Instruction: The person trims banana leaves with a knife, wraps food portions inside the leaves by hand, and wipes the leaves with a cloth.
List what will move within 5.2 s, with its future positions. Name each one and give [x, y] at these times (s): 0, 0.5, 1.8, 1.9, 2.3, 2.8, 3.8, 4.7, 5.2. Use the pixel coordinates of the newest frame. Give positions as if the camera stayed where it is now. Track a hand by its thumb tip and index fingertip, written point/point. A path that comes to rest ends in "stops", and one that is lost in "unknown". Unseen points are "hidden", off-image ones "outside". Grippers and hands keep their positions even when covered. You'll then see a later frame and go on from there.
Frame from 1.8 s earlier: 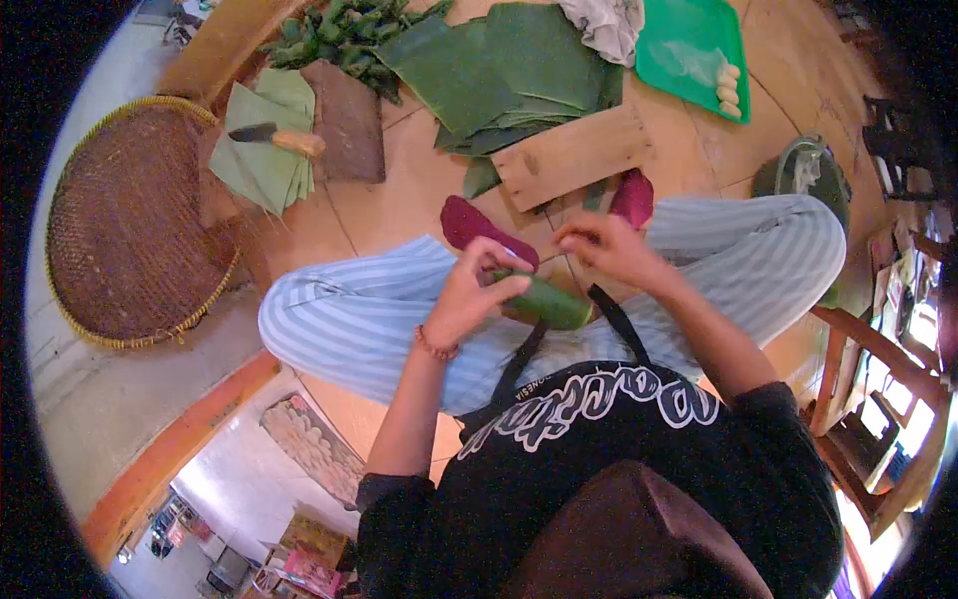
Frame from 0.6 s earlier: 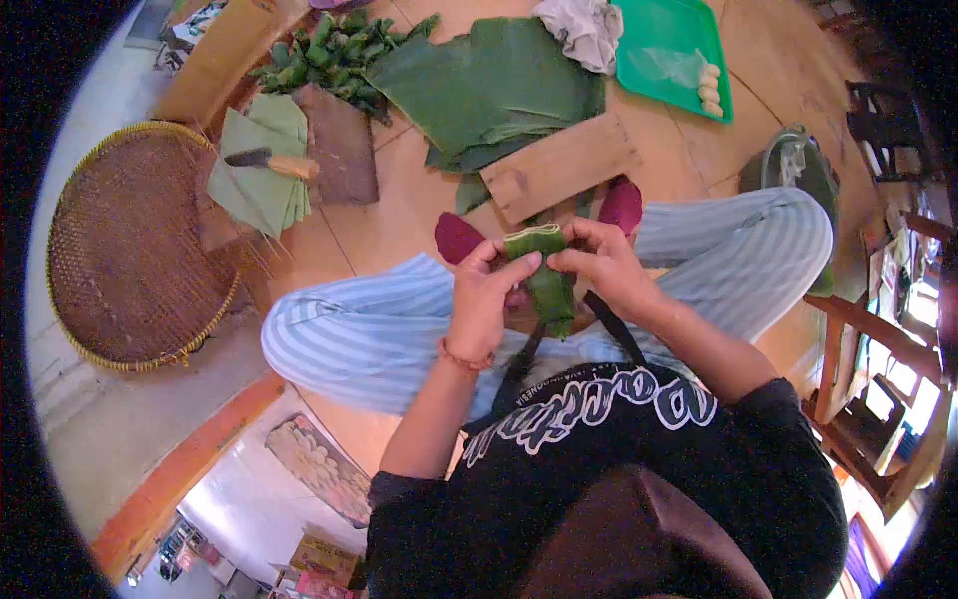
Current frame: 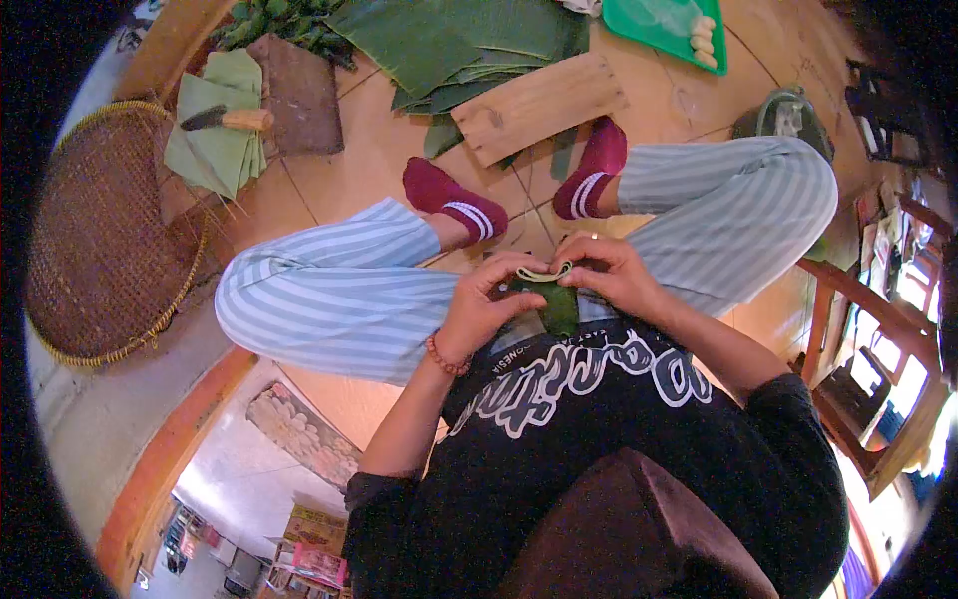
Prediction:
small banana leaf parcel: [552, 299] [555, 297] [544, 296] [539, 289] [439, 210] [434, 195] [447, 204] [496, 228] [533, 307]
left hand: [540, 295]/[541, 272] [535, 293]/[539, 280] [532, 286]/[533, 266] [529, 276]/[528, 259] [420, 195]/[411, 190] [412, 182]/[407, 176] [419, 187]/[410, 176] [470, 220]/[468, 206] [510, 299]/[506, 281]
right hand: [565, 279]/[558, 268] [559, 264]/[557, 260] [547, 271]/[536, 255] [537, 257]/[521, 246] [490, 104]/[500, 100] [503, 92]/[504, 89] [449, 178]/[454, 167] [495, 195]/[496, 184] [538, 279]/[535, 268]

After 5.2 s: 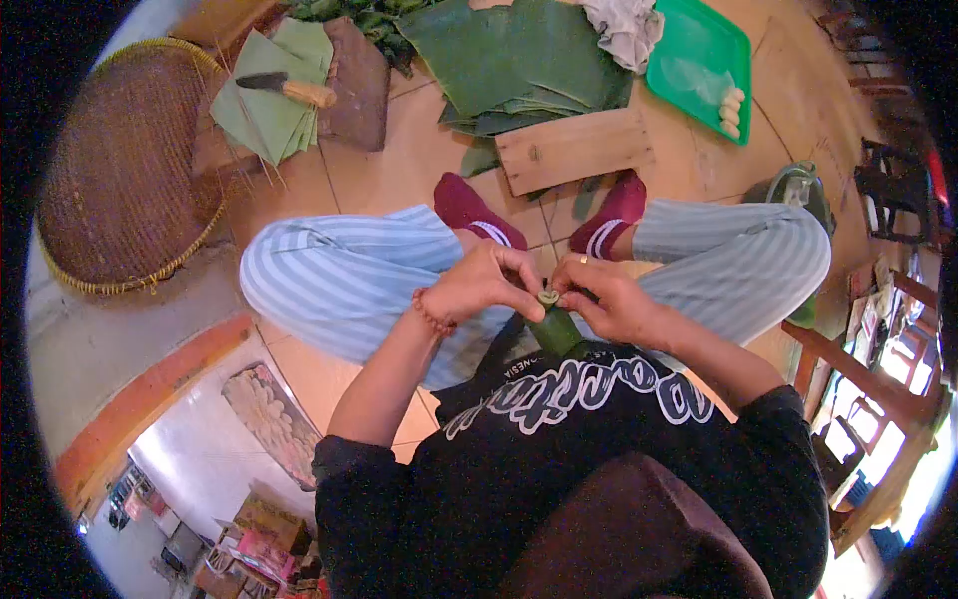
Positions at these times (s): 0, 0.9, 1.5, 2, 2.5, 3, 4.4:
small banana leaf parcel: [555, 326] [557, 339] [557, 339] [555, 342] [551, 340] [529, 260] hidden
left hand: [535, 315]/[534, 299] [541, 319]/[542, 312] [540, 318]/[545, 310] [543, 316]/[545, 316] [542, 314]/[541, 317] [507, 232]/[508, 227] [476, 144]/[481, 143]
right hand: [564, 302]/[564, 291] [569, 315]/[567, 304] [572, 323]/[573, 313] [567, 324]/[565, 315] [558, 325]/[559, 320] [535, 285]/[525, 244] [478, 53]/[495, 32]

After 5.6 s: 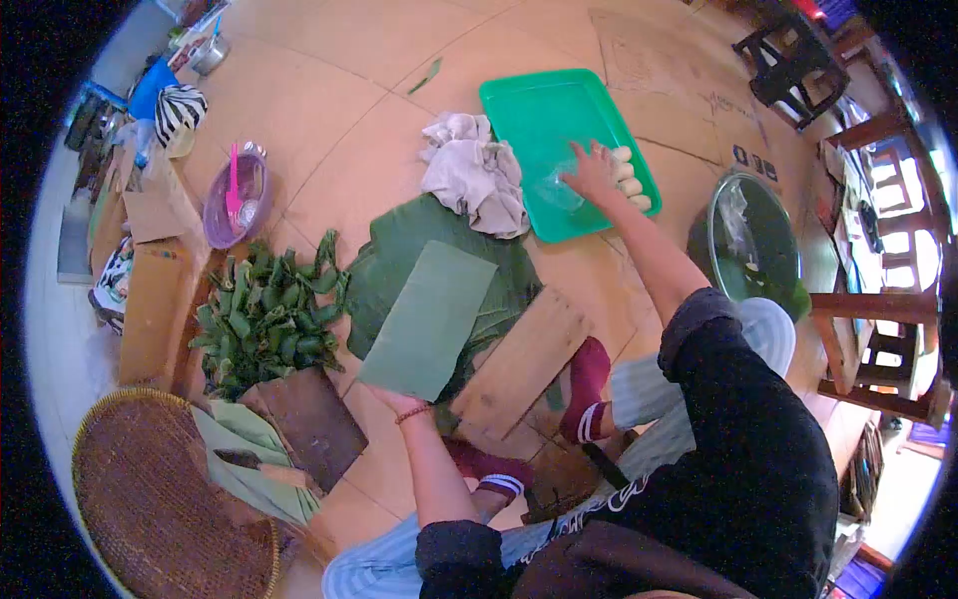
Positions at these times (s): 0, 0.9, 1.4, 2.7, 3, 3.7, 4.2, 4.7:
banana leaf wrapper sheet: [430, 319] [435, 318] [427, 326] [419, 355] [413, 353] [374, 408] [377, 443] [377, 512]
clear plastic sheet: [564, 186] [623, 193] [466, 241] [517, 224] [609, 205] stops
pale dough portion: [639, 202] [629, 198] [478, 262] [401, 371] hidden hidden hidden hidden
left hand: [363, 367]/[380, 340] [382, 367]/[396, 344] [384, 382]/[399, 350] [393, 371]/[394, 357] [399, 361]/[394, 348] [390, 389]/[398, 373] [390, 435]/[385, 407] [407, 502]/[389, 458]
right hand: [570, 166]/[579, 147] [620, 205]/[630, 193] [469, 244]/[462, 246] [482, 206]/[486, 200] [523, 179]/[528, 154] [414, 411]/[400, 384] [414, 449]/[400, 407] [429, 498]/[407, 457]

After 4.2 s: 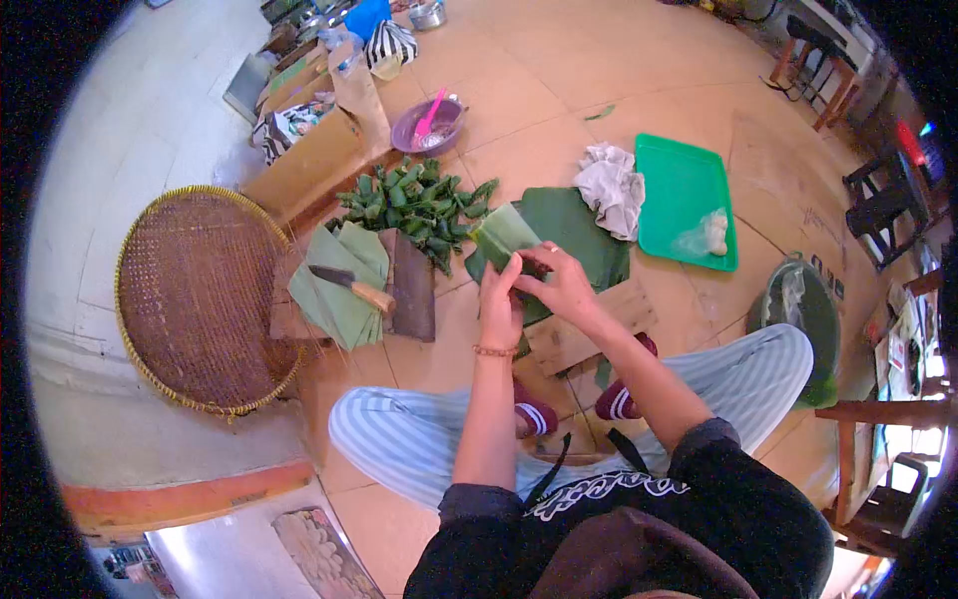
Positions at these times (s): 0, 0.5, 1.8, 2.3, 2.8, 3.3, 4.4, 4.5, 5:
banana leaf wrapper sheet: [509, 243] [513, 230] [495, 259] [512, 340] [509, 362] [520, 368] [550, 365] stops
left hand: [510, 259]/[513, 247] [521, 260]/[521, 239] [516, 267]/[517, 252] [521, 313]/[515, 295] [529, 348]/[502, 329] [539, 363]/[526, 330] [552, 361]/[546, 347] stops
right hand: [517, 280]/[524, 250] [525, 286]/[529, 250] [533, 304]/[526, 281] [525, 385]/[515, 364] [526, 404]/[526, 359] [533, 405]/[525, 362] [559, 352]/[556, 351] [561, 355]/[558, 353] [564, 346]/[563, 344]

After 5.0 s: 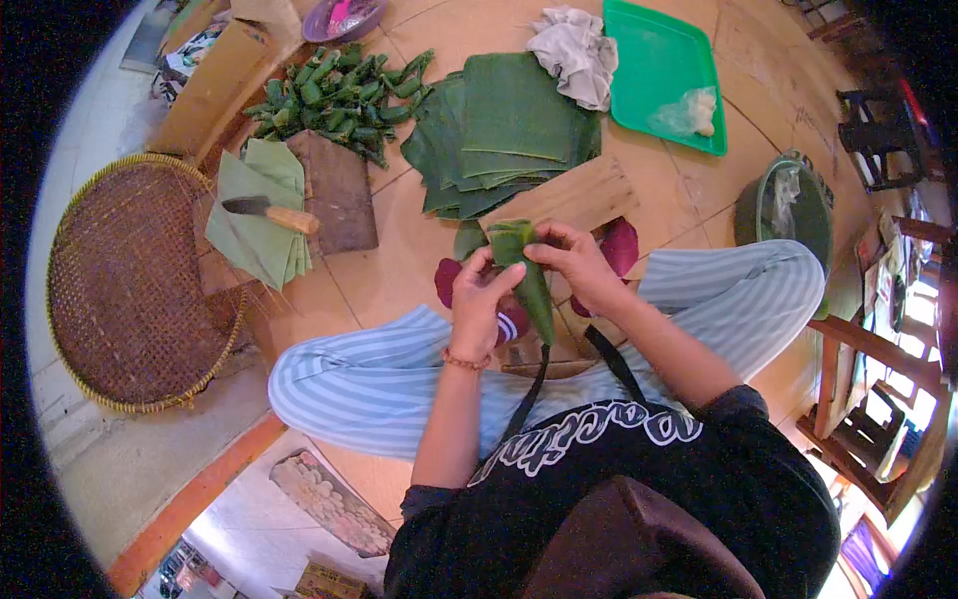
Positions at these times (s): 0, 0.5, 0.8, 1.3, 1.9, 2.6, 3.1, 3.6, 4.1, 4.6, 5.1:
banana leaf wrapper sheet: [525, 277] [537, 301] [532, 308] [538, 316] [472, 278] [478, 274] [481, 272] [485, 276] [492, 280] [504, 287] [528, 290]
left hand: [516, 265]/[514, 257] [517, 274]/[512, 267] [514, 269]/[508, 257] [509, 268]/[526, 255] [441, 254]/[447, 258] [445, 251]/[449, 251] [448, 250]/[452, 251] [458, 249]/[461, 253] [465, 249]/[463, 251] [475, 253]/[469, 244] [494, 263]/[492, 253]
right hand: [532, 249]/[530, 246] [535, 249]/[525, 246] [533, 267]/[525, 252] [529, 268]/[525, 255] [524, 216]/[527, 210] [521, 223]/[529, 216] [527, 220]/[533, 212] [508, 237]/[516, 229] [495, 244]/[497, 239] [493, 249]/[500, 239] [512, 256]/[513, 246]

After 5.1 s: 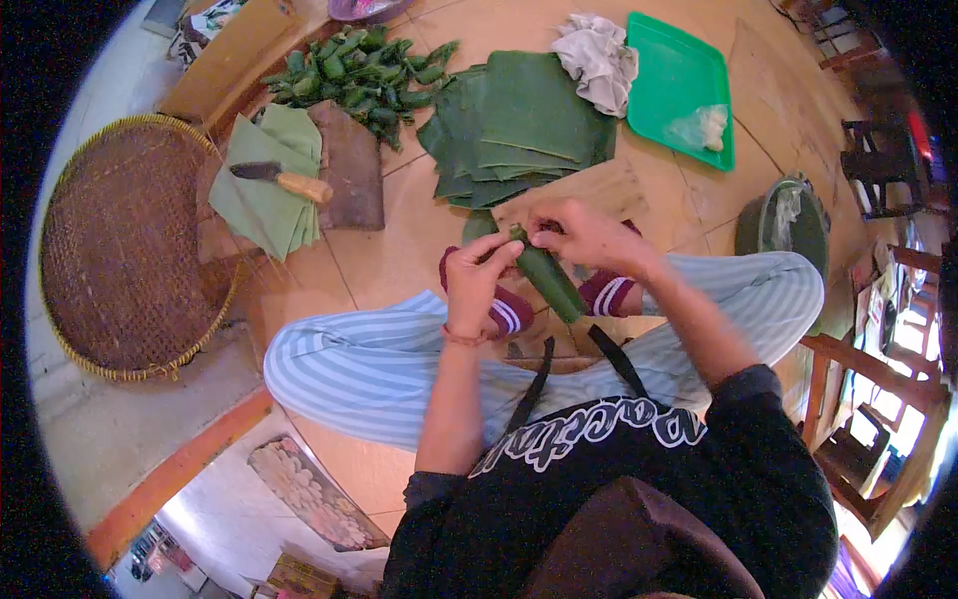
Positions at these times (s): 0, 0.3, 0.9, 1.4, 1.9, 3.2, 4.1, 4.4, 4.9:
banana leaf wrapper sheet: [549, 279] [572, 309] [579, 311] [581, 300] [555, 211] [564, 322] [577, 388] stops
left hand: [516, 248]/[514, 238] [539, 277]/[536, 270] [535, 265]/[541, 267] [535, 263]/[539, 263] [483, 238]/[498, 224] [552, 304]/[552, 294] [559, 382]/[563, 365] [561, 376]/[562, 355] [568, 365]/[572, 355]
right hand: [537, 242]/[538, 232] [559, 271]/[556, 262] [564, 276]/[564, 272] [571, 262]/[565, 259] [571, 217]/[551, 201] [574, 301]/[574, 295] [583, 366]/[576, 354] [589, 375]/[580, 360] [594, 379]/[581, 371]

